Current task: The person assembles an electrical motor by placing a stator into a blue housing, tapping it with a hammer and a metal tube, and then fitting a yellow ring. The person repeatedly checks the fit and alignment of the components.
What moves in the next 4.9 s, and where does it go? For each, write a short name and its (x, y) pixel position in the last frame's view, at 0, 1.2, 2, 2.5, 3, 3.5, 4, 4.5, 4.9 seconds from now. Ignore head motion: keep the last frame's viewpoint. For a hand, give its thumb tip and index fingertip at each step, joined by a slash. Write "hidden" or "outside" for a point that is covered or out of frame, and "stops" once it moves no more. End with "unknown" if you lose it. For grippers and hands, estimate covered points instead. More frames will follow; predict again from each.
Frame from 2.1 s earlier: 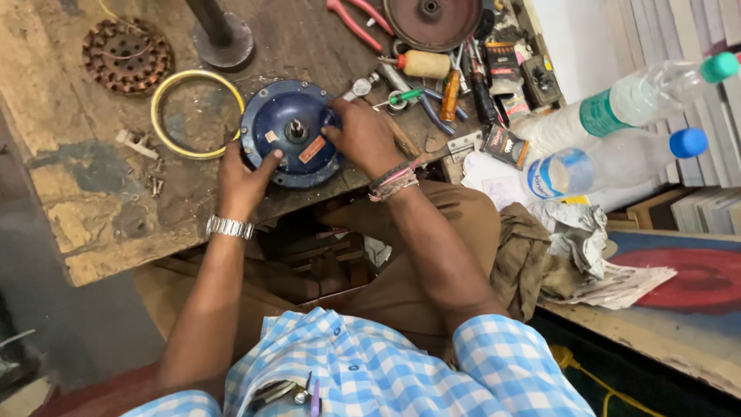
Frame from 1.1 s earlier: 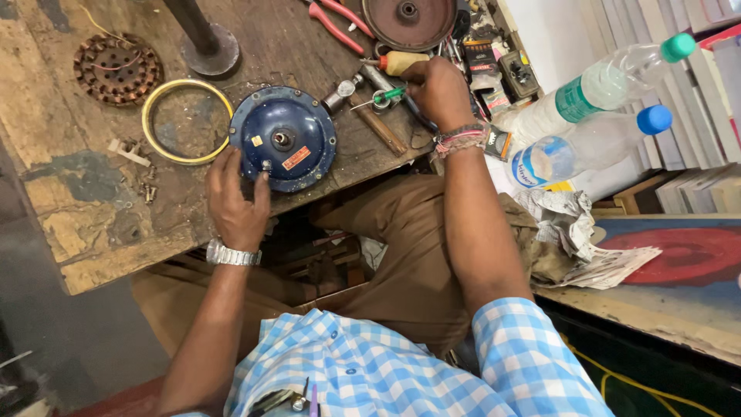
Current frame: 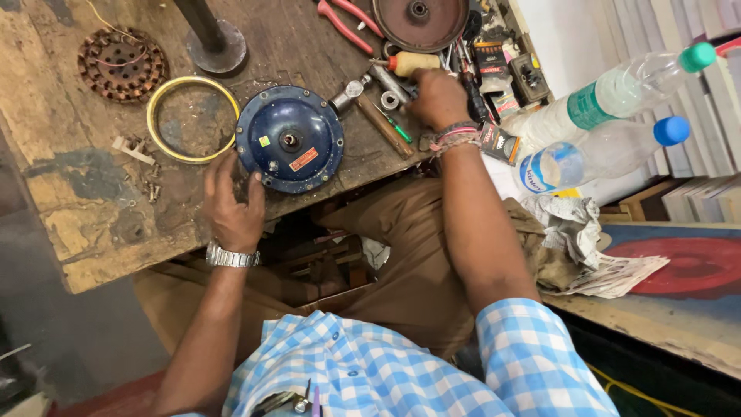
short metal tube: (390, 85) (310, 87) (279, 133) (277, 127) (281, 91) (283, 99) (299, 97) (303, 94) (287, 89)
wooden-handled hammer: (374, 115) (374, 115) (374, 115) (365, 107) (382, 105) (372, 100) (394, 43) (423, 67) (378, 57)
left hand: (255, 174)/(233, 151) (302, 113)/(298, 107) (300, 141)/(282, 110) (301, 137)/(278, 119) (303, 111)/(276, 89) (309, 103)/(300, 93) (322, 101)/(311, 89) (326, 103)/(312, 91) (312, 96)/(300, 83)
right hand: (408, 108)/(416, 82) (322, 88)/(316, 53) (368, 76)/(362, 49) (373, 118)/(379, 117) (411, 103)/(415, 101) (377, 116)/(391, 100) (388, 88)/(411, 43) (381, 124)/(413, 64) (388, 133)/(417, 70)

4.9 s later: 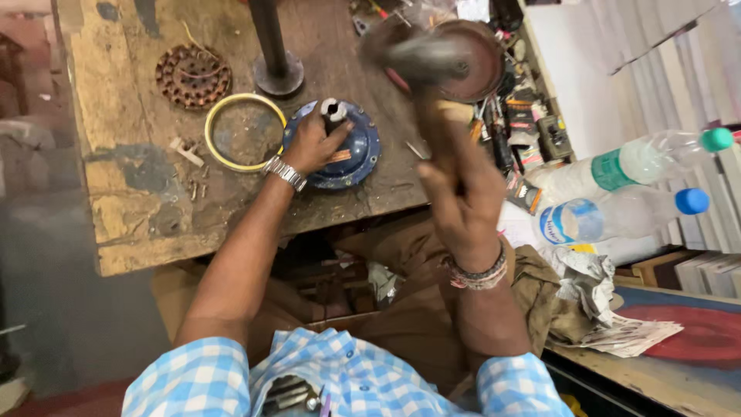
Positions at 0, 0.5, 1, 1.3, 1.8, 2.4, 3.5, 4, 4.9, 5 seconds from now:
short metal tube: (332, 116) (336, 117) (329, 117) (337, 118) (341, 120) (336, 121) (306, 87) (295, 61) (332, 118) (328, 118)
wooden-handled hammer: (428, 98) (379, 111) (372, 115) (416, 93) (382, 110) (389, 109) (400, 123) (400, 123) (394, 116) (392, 117)
left hand: (349, 125)/(339, 113) (353, 132)/(343, 113) (348, 134)/(337, 110) (351, 135)/(339, 117) (351, 136)/(345, 113) (347, 139)/(339, 119) (329, 88)/(316, 74) (320, 62)/(303, 64) (347, 132)/(333, 112) (346, 132)/(330, 116)
right hand: (426, 166)/(462, 114) (389, 159)/(394, 107) (381, 161)/(385, 112) (424, 159)/(450, 113) (400, 168)/(410, 124) (398, 150)/(405, 110) (332, 182)/(352, 121) (333, 180)/(352, 122) (409, 124)/(411, 123) (406, 126)/(410, 126)

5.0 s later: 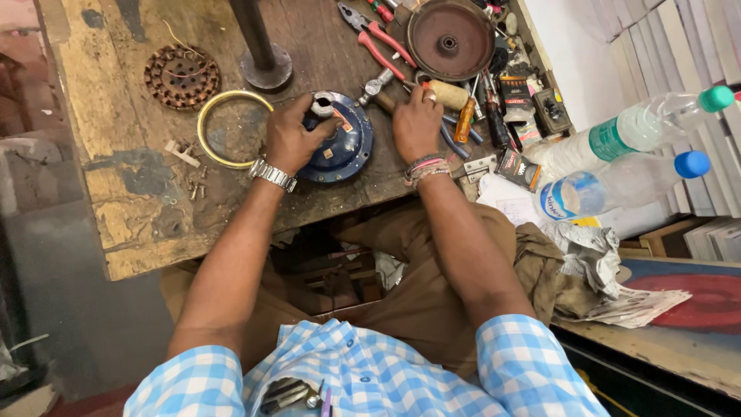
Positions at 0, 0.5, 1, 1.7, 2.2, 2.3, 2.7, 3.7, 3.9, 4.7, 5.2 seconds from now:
short metal tube: (321, 109) (317, 106) (324, 109) (329, 111) (327, 113) (326, 113) (330, 116) (334, 112) (334, 112) (331, 122) (321, 118)
wooden-handled hammer: (387, 103) (381, 108) (417, 60) (430, 55) (419, 68) (591, 83) (386, 91) (412, 69) (629, 154) (358, 111) (352, 123)
left hand: (340, 122)/(322, 107) (337, 117)/(321, 101) (343, 122)/(328, 103) (347, 121)/(332, 101) (343, 124)/(329, 104) (345, 127)/(332, 107) (346, 129)/(337, 111) (347, 129)/(332, 103) (347, 129)/(331, 101) (345, 137)/(328, 110) (337, 131)/(321, 110)
right hand: (402, 112)/(406, 112) (384, 115)/(395, 103) (433, 99)/(438, 72) (426, 129)/(457, 78) (431, 135)/(446, 105) (468, 138)/(492, 91) (413, 149)/(427, 120) (436, 148)/(460, 97) (498, 158)/(515, 127) (401, 161)/(409, 120) (380, 163)/(383, 119)

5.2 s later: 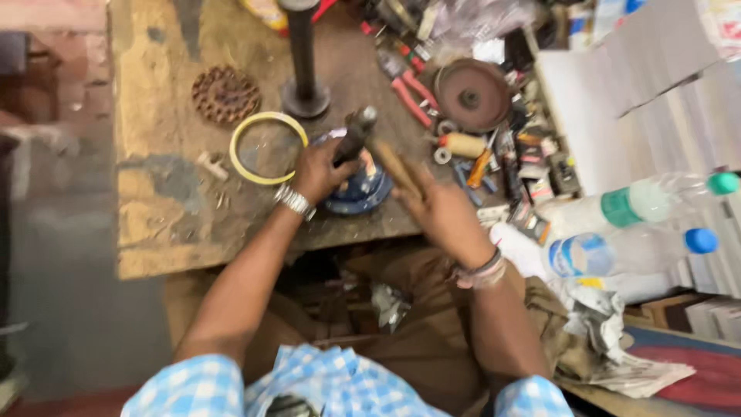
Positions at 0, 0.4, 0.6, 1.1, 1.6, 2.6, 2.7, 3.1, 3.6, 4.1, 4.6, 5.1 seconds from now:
blue motor housing: (355, 173) (355, 173) (355, 173) (355, 173) (355, 173) (355, 173) (355, 173) (355, 173) (355, 173) (348, 162) (348, 162) (341, 163)
short metal tube: (346, 149) (346, 142) (344, 142) (331, 104) (348, 88) (358, 102) stops
wooden-handled hammer: (386, 159) (419, 141) (411, 143) (415, 152) stops
olive-brown cloth rag: (562, 330) (562, 330) (562, 330) (562, 330) (562, 330) (533, 331) (557, 328) (376, 194) (401, 179) (290, 169) (284, 166) (335, 217)
left hand: (358, 163)/(346, 142) (358, 159)/(346, 140) (358, 158)/(347, 136) (352, 118)/(342, 105) (359, 103)/(352, 87) (358, 258)/(360, 247) (363, 256)/(367, 247) (326, 178)/(376, 182) (348, 199)/(338, 184) (324, 180)/(312, 155) (328, 178)/(327, 154) (317, 200)/(321, 188)
right hand: (397, 200)/(405, 158) (419, 168)/(428, 143) (411, 164)/(415, 145) (414, 165)/(420, 152) (412, 170)/(417, 157) (534, 333)/(550, 314) (565, 331)/(587, 318) (358, 191)/(346, 169) (412, 174)/(408, 161) (331, 206)/(374, 146) (338, 201)/(370, 150) (356, 214)/(370, 169)

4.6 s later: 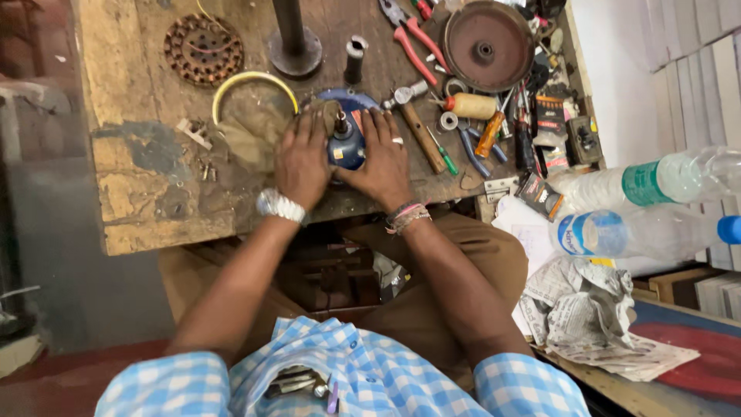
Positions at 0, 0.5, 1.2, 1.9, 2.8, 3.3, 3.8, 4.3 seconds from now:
olive-brown cloth rag: (272, 137) (329, 193) (366, 143) (363, 176) (342, 159) (341, 141) (364, 148) (422, 73)
left hand: (324, 145)/(323, 118) (312, 171)/(316, 157) (335, 171)/(300, 133) (342, 182)/(292, 134) (339, 178)/(299, 135) (336, 176)/(291, 145) (340, 175)/(294, 138) (352, 183)/(295, 136)
right hand: (336, 170)/(371, 113) (355, 184)/(370, 135) (365, 136)/(364, 106) (348, 183)/(344, 148) (337, 143)/(360, 112) (341, 137)/(362, 110) (380, 145)/(384, 113) (428, 91)/(453, 63)

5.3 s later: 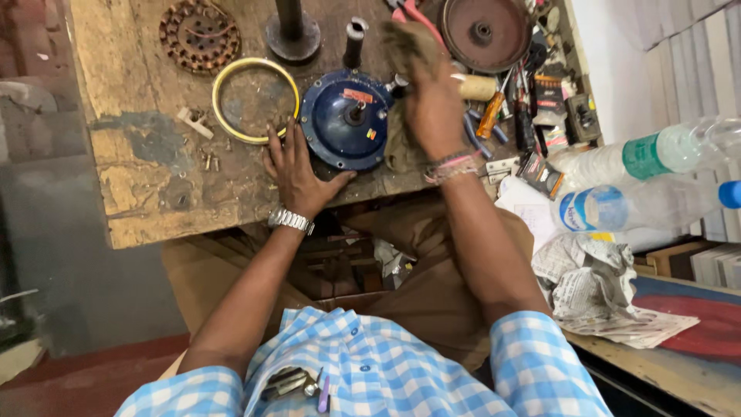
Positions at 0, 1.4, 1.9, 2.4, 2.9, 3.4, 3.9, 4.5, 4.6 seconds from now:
wooden-handled hammer: (399, 87) (399, 87) (399, 87) (399, 87) (399, 87) (399, 87) (424, 84) (441, 88) (445, 89)
olive-brown cloth rag: (409, 87) (386, 184) (476, 170) (515, 161) stops
left hand: (353, 176)/(295, 124) (350, 175)/(293, 124) (340, 157)/(300, 118) (350, 111)/(337, 103) (361, 108)/(342, 108) (358, 114)/(341, 109) (338, 109)/(325, 96) (261, 147)/(252, 133) (256, 147)/(248, 129)
right hand: (419, 96)/(416, 62) (382, 165)/(386, 158) (443, 158)/(448, 148) (397, 135)/(393, 126) (363, 260)/(353, 264) (405, 128)/(425, 125) (411, 102)/(428, 103) (406, 131)/(420, 129) (407, 130)/(421, 126)

